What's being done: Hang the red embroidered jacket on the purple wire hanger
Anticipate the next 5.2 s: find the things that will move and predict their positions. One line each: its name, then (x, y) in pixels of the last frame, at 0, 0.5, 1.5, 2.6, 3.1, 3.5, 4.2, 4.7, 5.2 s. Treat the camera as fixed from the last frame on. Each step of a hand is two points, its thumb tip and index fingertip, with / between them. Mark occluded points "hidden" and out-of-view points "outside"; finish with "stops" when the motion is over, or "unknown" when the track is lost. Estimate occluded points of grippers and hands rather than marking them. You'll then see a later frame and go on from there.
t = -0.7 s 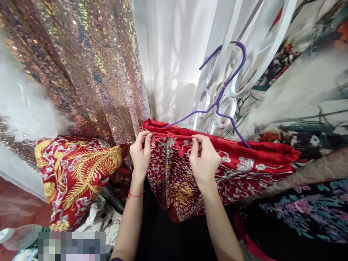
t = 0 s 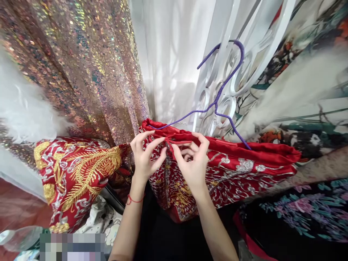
red jacket with gold embroidery: (76, 175) (76, 175) (76, 175) (47, 190) (19, 177) (110, 146) (117, 143) (129, 131) (131, 138)
red embroidered drawstring skirt: (196, 174) (204, 175) (193, 174) (197, 182) (197, 182) (197, 182) (197, 182) (197, 182) (182, 179)
left hand: (163, 146)/(162, 136) (166, 139)/(172, 136) (151, 135)/(153, 136) (42, 228)/(59, 211) outside (85, 224)/(102, 196) unknown
right hand: (174, 146)/(190, 135) (175, 150)/(189, 134) (187, 145)/(182, 144) (29, 217)/(35, 200) outside (111, 137)/(109, 136) (108, 105)/(102, 99) (119, 68)/(128, 65) (132, 132)/(141, 141)

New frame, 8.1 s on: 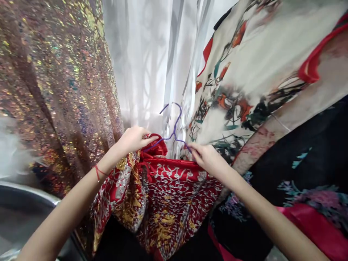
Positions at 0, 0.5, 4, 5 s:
red jacket with gold embroidery: (124, 185) (129, 191) (171, 151) (194, 166)
red embroidered drawstring skirt: (174, 199) (187, 208) stops
left hand: (158, 137)/(147, 145) (171, 133)/(158, 144) (130, 146)/(127, 130) (142, 190)/(131, 189)
right hand: (193, 148)/(189, 151) (157, 149)/(168, 164) (197, 147)/(190, 146) (242, 169)/(232, 159)

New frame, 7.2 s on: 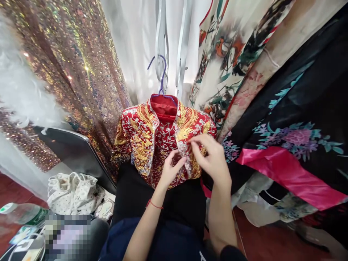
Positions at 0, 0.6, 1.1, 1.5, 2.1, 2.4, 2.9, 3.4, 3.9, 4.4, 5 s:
red jacket with gold embroidery: (165, 141) (164, 145) (164, 152) (162, 153) (161, 146) (161, 146) (165, 140) (167, 139) (173, 140) (173, 142) (171, 141)
left hand: (185, 158)/(185, 153) (173, 160)/(173, 161) (133, 148)/(128, 156) (150, 153)/(148, 161) (151, 141)/(143, 142) (150, 135)/(149, 138) (164, 124)/(164, 127) (152, 166)/(153, 170) (153, 170)/(153, 170) (158, 172)/(158, 169) (157, 174)/(158, 173)
right hand: (194, 141)/(189, 143) (184, 127)/(185, 124) (192, 111)/(198, 118) (166, 149)/(179, 146) (192, 123)/(197, 117) (165, 123)/(160, 113) (170, 105)/(170, 98) (157, 172)/(157, 174) (165, 174)/(165, 174) (163, 175)/(162, 175) (162, 177)/(160, 177)

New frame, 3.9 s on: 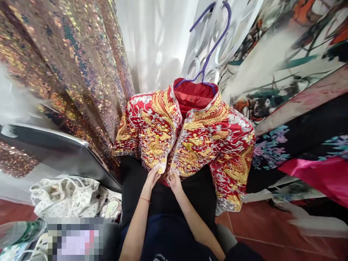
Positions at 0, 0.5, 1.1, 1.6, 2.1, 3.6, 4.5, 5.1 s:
left hand: (161, 166)/(160, 165) (166, 169)/(164, 164) (165, 170)/(165, 168) stops

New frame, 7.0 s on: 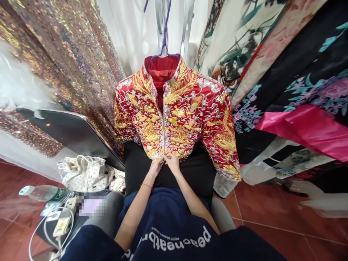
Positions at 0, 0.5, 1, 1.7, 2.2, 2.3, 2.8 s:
red jacket with gold embroidery: (170, 112) (170, 112) (169, 112) (171, 110) (166, 107) (166, 108) (159, 99)
left hand: (163, 154)/(163, 154) (162, 154)/(162, 154) (162, 150)/(157, 150) (161, 139)/(162, 139) (159, 140)/(161, 141) (159, 139)/(161, 141) (150, 104)/(150, 92)
right hand: (165, 153)/(166, 152) (160, 144)/(159, 145) (158, 133)/(159, 139) (156, 117)/(153, 123) (152, 97)/(148, 104) (152, 93)/(148, 100) (155, 96)/(151, 103)

